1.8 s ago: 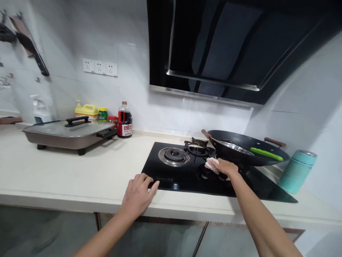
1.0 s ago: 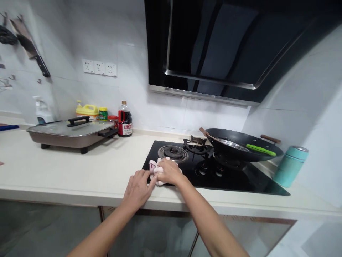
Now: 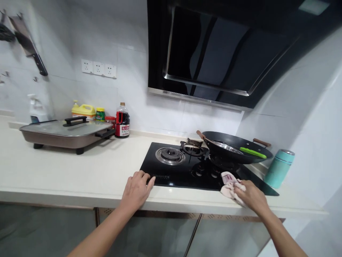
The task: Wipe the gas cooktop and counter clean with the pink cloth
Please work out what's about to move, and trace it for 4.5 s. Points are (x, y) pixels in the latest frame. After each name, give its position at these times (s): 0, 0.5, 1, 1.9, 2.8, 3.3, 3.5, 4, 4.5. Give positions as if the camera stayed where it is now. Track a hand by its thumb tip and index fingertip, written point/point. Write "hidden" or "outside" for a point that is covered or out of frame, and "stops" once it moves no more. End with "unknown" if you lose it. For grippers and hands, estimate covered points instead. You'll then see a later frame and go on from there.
pink cloth: (232, 187) (220, 170) (220, 183) (204, 166) (193, 182) (168, 181) (180, 182) (180, 173) (189, 161)
left hand: (153, 178)/(150, 181) (153, 178)/(149, 180) (153, 178)/(149, 179) (153, 178)/(150, 181) (154, 178)/(149, 179) (155, 176)/(153, 165) (177, 184)/(176, 171) (186, 174)/(184, 170) (197, 163)/(195, 160)
right hand: (235, 186)/(236, 186) (219, 166)/(219, 167) (221, 192)/(222, 184) (203, 158)/(204, 157) (193, 178)/(196, 171) (173, 171)/(173, 163) (212, 171)/(210, 169) (222, 184)/(221, 185) (223, 184)/(223, 184)

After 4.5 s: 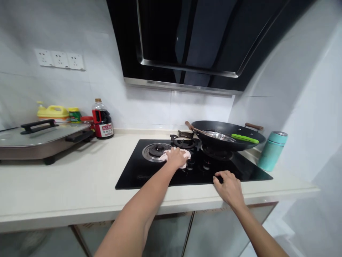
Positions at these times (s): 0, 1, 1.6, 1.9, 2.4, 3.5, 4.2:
pink cloth: (179, 156) (128, 166) (181, 183) (143, 183) (121, 164) (161, 190) (141, 194)
left hand: (188, 158)/(186, 155) (131, 165)/(129, 161) (193, 199)/(189, 187) (144, 193)/(143, 186) (121, 162)/(121, 158) (176, 208)/(172, 194) (144, 215)/(143, 198)

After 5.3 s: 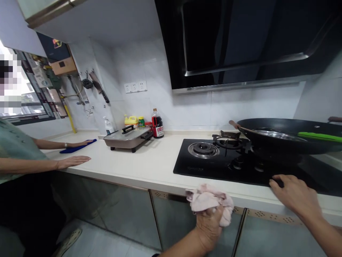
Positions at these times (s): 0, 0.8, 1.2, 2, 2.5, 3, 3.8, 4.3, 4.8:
pink cloth: hidden (214, 183) (198, 182) (215, 163) (245, 176) (301, 183) (210, 191) (304, 199) (202, 186)
right hand: (272, 180)/(275, 179) (257, 174)/(257, 170) (201, 194)/(196, 176) (206, 162)/(211, 157) (251, 183)/(244, 174) (296, 186)/(296, 175) (223, 203)/(211, 193) (321, 221)/(313, 203) (200, 196)/(195, 185)

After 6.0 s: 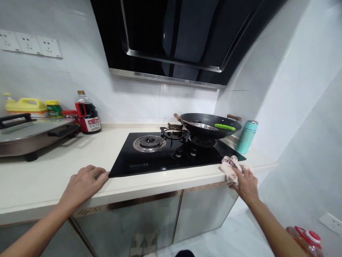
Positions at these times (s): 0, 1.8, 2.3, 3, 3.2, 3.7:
pink cloth: (231, 170) (224, 154) (201, 161) (138, 175) (129, 186) (241, 169)
right hand: (233, 182)/(233, 168) (218, 150)/(224, 147) (199, 162)/(199, 159) (131, 186)/(135, 177) (122, 195)/(128, 187) (237, 169)/(236, 164)

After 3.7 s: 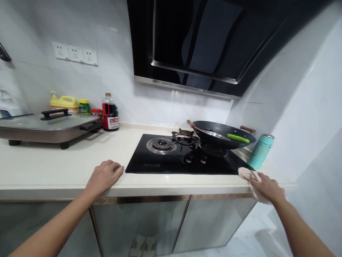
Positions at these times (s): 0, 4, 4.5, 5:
pink cloth: (253, 183) (146, 190) (154, 192) (62, 193)
left hand: (122, 167)/(120, 171) (146, 193)/(150, 185) (149, 202)/(154, 194) (60, 202)/(65, 188)

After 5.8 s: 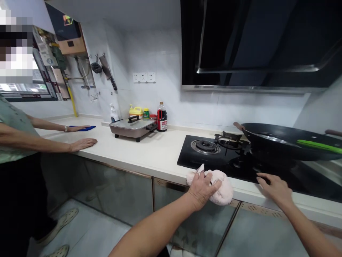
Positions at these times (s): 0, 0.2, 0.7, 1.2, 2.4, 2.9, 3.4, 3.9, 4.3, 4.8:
pink cloth: (215, 185) (215, 185) (184, 177) (201, 183) (231, 189) (305, 202) (238, 188) outside (302, 183) (258, 161)
left hand: (213, 187)/(220, 182) (212, 189)/(216, 176) (175, 161)/(173, 156) (175, 160)/(171, 162) stops
right hand: (257, 177)/(255, 175) (226, 186)/(224, 173) (190, 183)/(182, 170) (213, 188)/(204, 179) (241, 194)/(234, 184) (301, 212)/(310, 195) (252, 197)/(246, 184) (341, 209)/outside (301, 176)/(307, 174) (258, 157)/(261, 157)

